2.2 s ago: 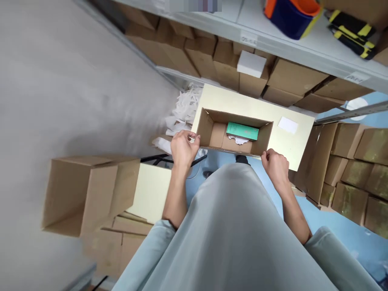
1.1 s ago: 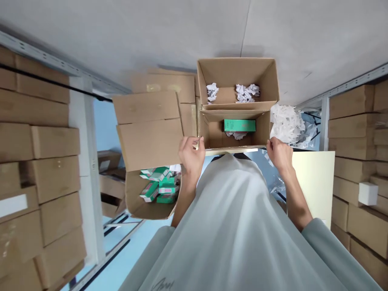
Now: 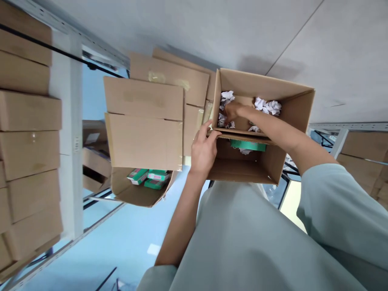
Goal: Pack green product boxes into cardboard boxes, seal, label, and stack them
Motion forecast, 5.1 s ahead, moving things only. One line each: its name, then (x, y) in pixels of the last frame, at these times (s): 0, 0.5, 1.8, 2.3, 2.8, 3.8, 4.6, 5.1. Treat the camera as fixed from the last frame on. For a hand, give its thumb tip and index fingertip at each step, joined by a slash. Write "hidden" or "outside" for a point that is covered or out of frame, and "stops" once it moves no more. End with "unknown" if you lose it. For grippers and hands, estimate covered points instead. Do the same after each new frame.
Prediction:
small cardboard shipping box: (247, 158) (244, 161) (244, 157) (246, 160) (245, 161) (244, 170) (314, 258) (330, 272)
crumpled paper wad: (229, 118) (271, 114) (231, 156) (231, 156) (231, 156) (234, 162) (277, 215) (297, 232)
crumpled paper wad: hidden hidden hidden hidden hidden (256, 156) (304, 239) (318, 258)
left hand: (214, 136)/(222, 134) (222, 135)/(223, 130) (212, 136)/(221, 134) (215, 135)/(222, 134) (215, 135)/(222, 132) (208, 165)/(204, 161) (294, 218)/(289, 207) (317, 234)/(316, 226)
right hand: (220, 117)/(226, 117) (260, 115)/(259, 113) (227, 121)/(226, 117) (241, 114)/(243, 104) unknown

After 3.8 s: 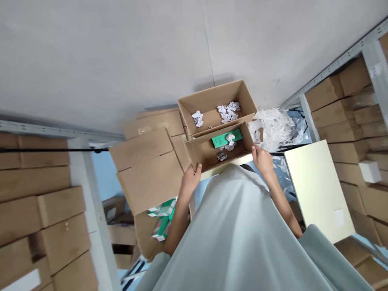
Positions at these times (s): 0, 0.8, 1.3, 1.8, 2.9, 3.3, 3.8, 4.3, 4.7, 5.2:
small cardboard shipping box: (221, 149) (299, 183) (326, 190) (328, 189) (318, 188) (322, 193) (330, 195) stops
crumpled paper wad: (222, 156) (284, 181) (317, 190) (319, 190) hidden hidden hidden hidden hidden hidden
crumpled paper wad: (230, 139) (314, 185) (347, 201) (349, 199) hidden hidden hidden hidden hidden hidden
left hand: (200, 164)/(198, 164) (290, 170)/(285, 166) (327, 177)/(324, 173) (324, 179)/(324, 172) (327, 180)/(330, 173) (334, 184)/(336, 177) (344, 181)/(346, 179) outside outside outside/(384, 208)
right hand: (252, 149)/(252, 148) (324, 213)/(314, 216) (350, 226)/(339, 222) (371, 208)/(363, 206) (342, 210)/(339, 205) (346, 215)/(341, 211) (367, 213)/(363, 210) outside outside outside/(376, 203)

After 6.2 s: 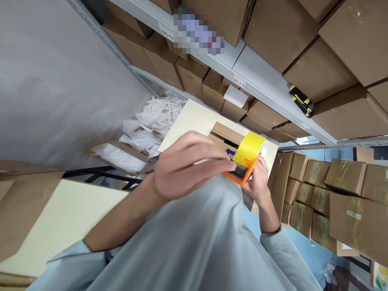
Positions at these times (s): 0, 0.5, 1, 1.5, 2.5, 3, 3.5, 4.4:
small cardboard shipping box: (229, 142) (229, 142) (229, 142) (229, 142) (226, 147) (231, 148) (229, 148) (223, 147)
orange and blue tape dispenser: (244, 161) (237, 164) (235, 145) (229, 142) (226, 141) (231, 146) (279, 169) (266, 170)
left hand: (227, 162)/(234, 169) (201, 139)/(200, 142) (208, 134)/(208, 134) (207, 133)/(206, 135) (206, 137)/(204, 133) (212, 135)/(210, 136) (209, 134)/(208, 136) (204, 135)/(201, 134)
right hand: (240, 169)/(238, 169) (238, 174)/(245, 176) (233, 151)/(241, 154) (227, 147)/(235, 150) (222, 145)/(233, 150) (232, 146)/(237, 148) (289, 157)/(294, 172) (260, 172)/(260, 171)

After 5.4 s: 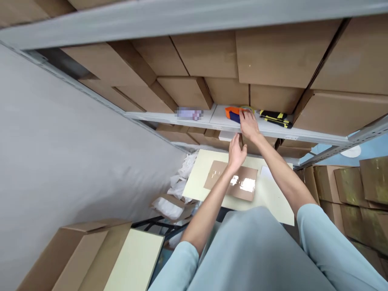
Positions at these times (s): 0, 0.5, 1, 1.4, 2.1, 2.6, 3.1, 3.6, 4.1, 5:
small cardboard shipping box: (232, 180) (233, 178) (232, 180) (225, 172) (213, 174) stops
orange and blue tape dispenser: (239, 114) (238, 115) (238, 115) (238, 115) (238, 115) (236, 113) (239, 112) (246, 193) (249, 200) (254, 207)
left hand: (243, 144)/(239, 131) (227, 177)/(212, 169) (216, 174)/(215, 176) (205, 169)/(209, 164) (190, 178)/(194, 171) (209, 142)/(212, 131) (230, 186)/(231, 178) (244, 209)/(242, 205) (232, 208)/(229, 198) (227, 238)/(237, 238)
right hand: (241, 122)/(240, 109) (243, 185)/(258, 179) (252, 179)/(257, 176) (242, 175)/(251, 171) (225, 190)/(241, 185) (235, 122)/(241, 114) (240, 121)/(244, 115) (243, 206)/(245, 201) (245, 214)/(244, 204) (256, 220)/(253, 221)

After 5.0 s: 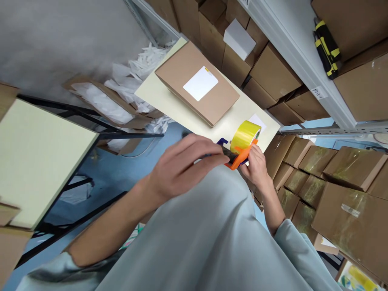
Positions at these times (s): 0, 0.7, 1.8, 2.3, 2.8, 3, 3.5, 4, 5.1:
small cardboard shipping box: (197, 84) (197, 84) (197, 84) (212, 91) (213, 97) (213, 99) (214, 98) (206, 103) (210, 103)
orange and blue tape dispenser: (241, 145) (229, 151) (238, 142) (223, 148) (245, 156) (249, 133) (246, 116) (207, 134) (250, 119)
left hand: (216, 161)/(234, 165) (202, 140)/(201, 135) (192, 114)/(189, 112) (213, 114)/(195, 100) (210, 117)/(198, 105) (211, 117)/(200, 106) (212, 117)/(200, 106) (187, 96)/(179, 84) (192, 94)/(182, 82)
right hand: (239, 157)/(235, 157) (229, 159)/(232, 155) (233, 149)/(236, 146) (223, 154)/(222, 152) (241, 159)/(242, 158) (250, 137)/(248, 141) (246, 120)/(247, 128) (210, 141)/(205, 138) (249, 125)/(253, 129)

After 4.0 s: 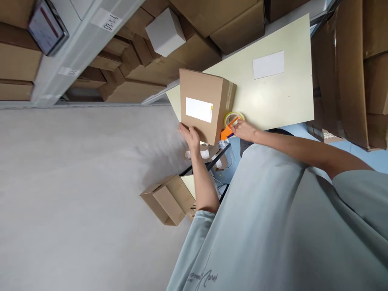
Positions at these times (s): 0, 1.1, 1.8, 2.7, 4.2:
small cardboard shipping box: (206, 106) (207, 104) (204, 102) (199, 110) (204, 117)
orange and blue tape dispenser: (232, 126) (249, 65) (248, 73) (247, 100) (244, 63)
left hand: (191, 121)/(182, 118) (190, 117)/(180, 116) (187, 75)/(170, 81) (227, 95)/(210, 76) (237, 116)/(234, 94)
right hand: (237, 130)/(234, 130) (257, 73)/(263, 73) (254, 81)/(255, 77) (254, 102)/(253, 103) (237, 76)/(244, 76)

